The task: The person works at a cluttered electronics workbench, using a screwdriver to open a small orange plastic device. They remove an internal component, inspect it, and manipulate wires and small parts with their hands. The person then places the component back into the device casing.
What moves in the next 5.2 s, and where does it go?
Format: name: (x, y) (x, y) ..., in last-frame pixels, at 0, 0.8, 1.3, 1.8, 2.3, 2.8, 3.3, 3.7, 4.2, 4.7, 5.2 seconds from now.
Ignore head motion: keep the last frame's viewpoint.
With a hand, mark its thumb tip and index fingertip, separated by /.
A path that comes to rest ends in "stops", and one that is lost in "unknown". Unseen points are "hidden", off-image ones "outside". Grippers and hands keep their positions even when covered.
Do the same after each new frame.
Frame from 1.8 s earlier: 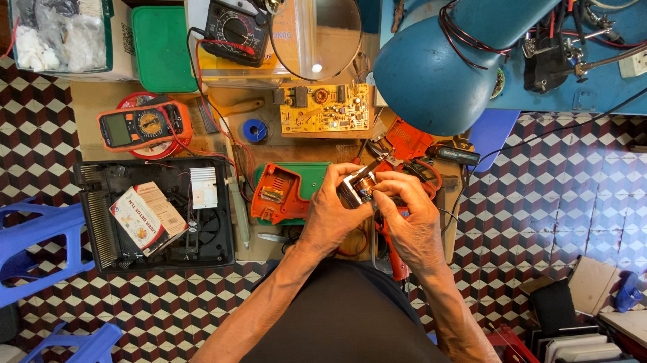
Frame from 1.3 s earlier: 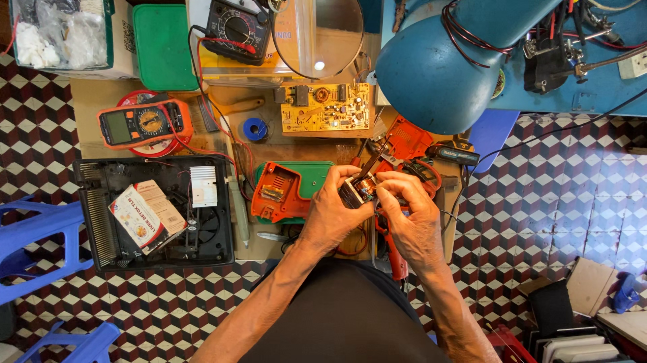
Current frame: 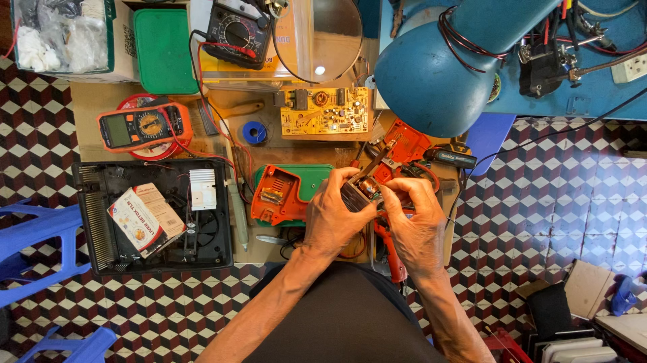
left hand: (376, 203)/(353, 171) (369, 203)/(360, 170) (369, 202)/(360, 170) (371, 204)/(360, 170) (378, 200)/(356, 167) (375, 199)/(364, 165) (373, 200)/(364, 166) (377, 202)/(367, 166) stops
right hand: (384, 191)/(388, 184) (385, 190)/(389, 183) (385, 191)/(386, 183) (387, 190)/(387, 182) (390, 188)/(389, 177) (394, 181)/(389, 171) (391, 188)/(386, 176) (392, 188)/(385, 178) (391, 192)/(385, 183) (394, 196)/(389, 185) (395, 196)/(394, 181)

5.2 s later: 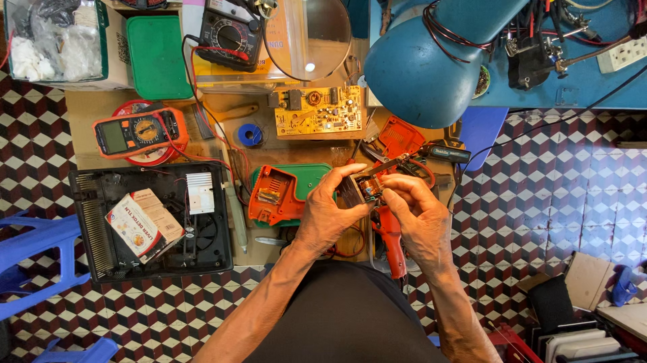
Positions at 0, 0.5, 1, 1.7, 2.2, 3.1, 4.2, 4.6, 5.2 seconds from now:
right hand: (389, 195)/(388, 181) (392, 194)/(389, 181) (391, 196)/(387, 186) (390, 198)/(385, 187) (386, 198)/(384, 185) (376, 193)/(376, 182) (385, 185)/(383, 176) (380, 189)/(379, 181) (380, 194)/(378, 183)

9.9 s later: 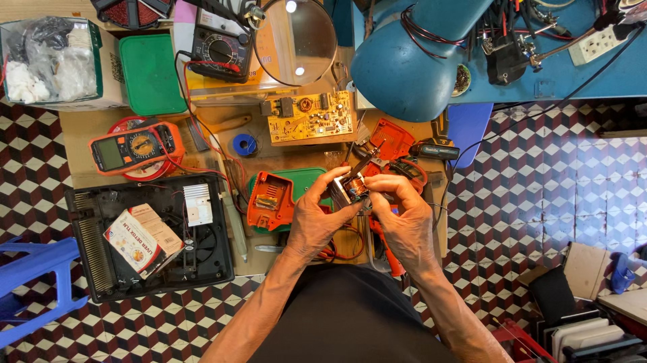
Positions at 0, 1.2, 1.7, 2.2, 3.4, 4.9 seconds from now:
small transformer with copper coil and prongs: (350, 190) (346, 186) (346, 185) (349, 184) (351, 182) (353, 174)
left hand: (363, 208)/(348, 168) (356, 207)/(341, 171) (356, 208)/(340, 172) (358, 206)/(345, 169) (359, 203)/(343, 166) (368, 190)/(342, 160)
right hand: (373, 195)/(370, 185) (364, 196)/(365, 189) (364, 196)/(364, 189) (369, 192)/(367, 185) (359, 198)/(363, 187) (376, 181)/(373, 170)

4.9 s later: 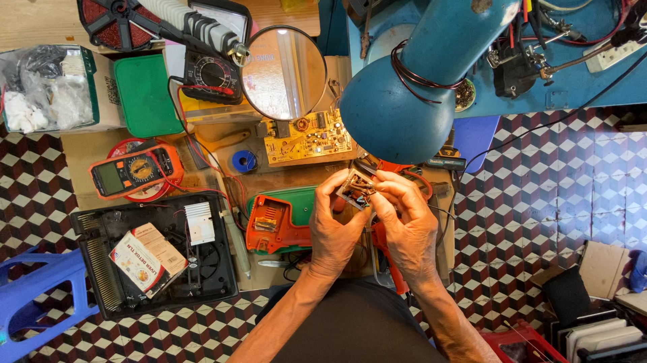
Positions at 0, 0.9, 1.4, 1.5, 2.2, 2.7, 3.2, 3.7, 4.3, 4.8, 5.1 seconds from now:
right hand: (380, 197)/(378, 185) (371, 207)/(381, 187) (374, 200)/(380, 187) (377, 199)/(381, 186) (375, 200)/(381, 179) (377, 206)/(379, 190) (382, 205)/(380, 191) (384, 208)/(381, 195) (382, 209)/(379, 196) (371, 206)/(374, 184) (371, 206)/(370, 186)

